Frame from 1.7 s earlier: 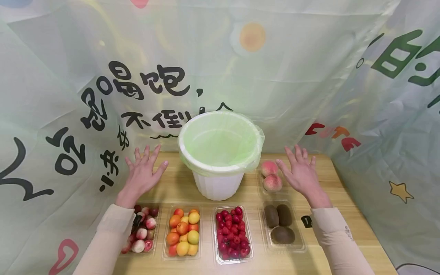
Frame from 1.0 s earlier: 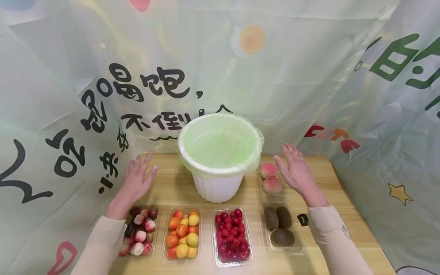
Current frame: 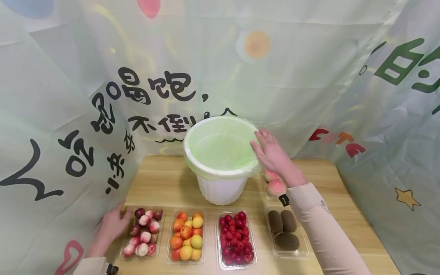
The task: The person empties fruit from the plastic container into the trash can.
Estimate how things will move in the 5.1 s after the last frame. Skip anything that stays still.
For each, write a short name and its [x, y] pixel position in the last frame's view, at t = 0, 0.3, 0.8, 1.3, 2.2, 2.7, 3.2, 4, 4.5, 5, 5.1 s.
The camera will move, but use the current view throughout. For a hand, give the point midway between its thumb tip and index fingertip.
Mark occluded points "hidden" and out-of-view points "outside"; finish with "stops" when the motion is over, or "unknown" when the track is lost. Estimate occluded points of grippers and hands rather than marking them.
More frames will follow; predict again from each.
clear plastic container: [143, 233] [143, 233] [143, 233] [142, 234] [146, 212] [153, 181] [159, 154] [193, 127] [210, 122] stops
bunch of pink and purple fruit: [143, 232] [143, 232] [144, 232] [143, 234] [147, 212] [153, 181] [158, 153] [193, 127] [209, 125] [212, 126] [213, 127]
left hand: [129, 204] [129, 209] [133, 215] [135, 219] [136, 201] [142, 170] [147, 143] [182, 118] [197, 111] [200, 110] [200, 109]

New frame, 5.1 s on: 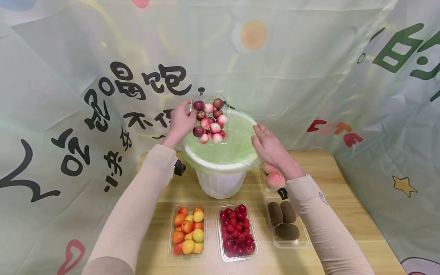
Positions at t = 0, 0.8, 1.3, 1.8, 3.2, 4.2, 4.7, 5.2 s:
clear plastic container: [210, 118] [210, 114] [209, 113] [208, 113] [200, 109] [156, 121] [152, 154] [150, 187]
left hand: [197, 104] [198, 100] [197, 98] [196, 97] [187, 90] [140, 104] [141, 140] [141, 173]

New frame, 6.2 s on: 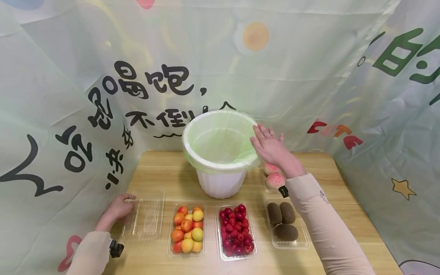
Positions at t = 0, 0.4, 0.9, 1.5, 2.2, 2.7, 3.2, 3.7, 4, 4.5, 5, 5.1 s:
left hand: [135, 203] [137, 205] [135, 208] [135, 199] [159, 196] [174, 206] [175, 209] [175, 213] [174, 215] [176, 216] [178, 220] [178, 220]

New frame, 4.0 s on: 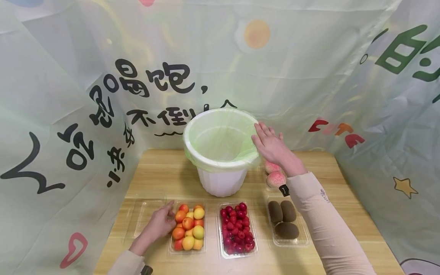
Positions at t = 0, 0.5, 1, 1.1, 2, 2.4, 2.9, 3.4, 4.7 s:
clear plastic container: [188, 228] [188, 227] [188, 228] [188, 227] [187, 217] [186, 213] [183, 207] [182, 202] [184, 191]
bunch of orange and yellow apricots: [188, 228] [189, 227] [188, 228] [188, 227] [187, 217] [186, 212] [183, 206] [183, 201] [184, 191]
left hand: [175, 213] [177, 214] [179, 218] [180, 218] [178, 207] [175, 200] [172, 194] [172, 186] [172, 173]

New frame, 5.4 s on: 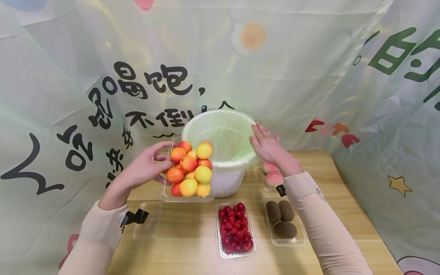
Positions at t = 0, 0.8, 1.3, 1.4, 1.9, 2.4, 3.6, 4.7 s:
clear plastic container: [190, 170] [203, 133] [211, 122] [211, 122] [211, 118] [210, 116] [210, 113] [209, 112]
bunch of orange and yellow apricots: [190, 170] [203, 133] [211, 124] [210, 124] [211, 121] [212, 119] [211, 114] [210, 125]
left hand: [179, 155] [188, 123] [196, 114] [197, 113] [196, 111] [196, 110] [198, 107] [195, 106]

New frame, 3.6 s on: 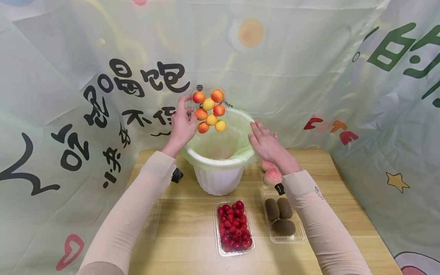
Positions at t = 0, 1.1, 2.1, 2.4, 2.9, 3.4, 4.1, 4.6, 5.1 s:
clear plastic container: [208, 111] [207, 110] [206, 108] [206, 108] [206, 108] [207, 109] [202, 106] [196, 109] [196, 119]
bunch of orange and yellow apricots: [209, 112] [209, 124] [207, 121] [209, 134] [219, 156] stops
left hand: [195, 105] [193, 104] [192, 101] [192, 101] [192, 100] [193, 101] [189, 99] [184, 101] [182, 110]

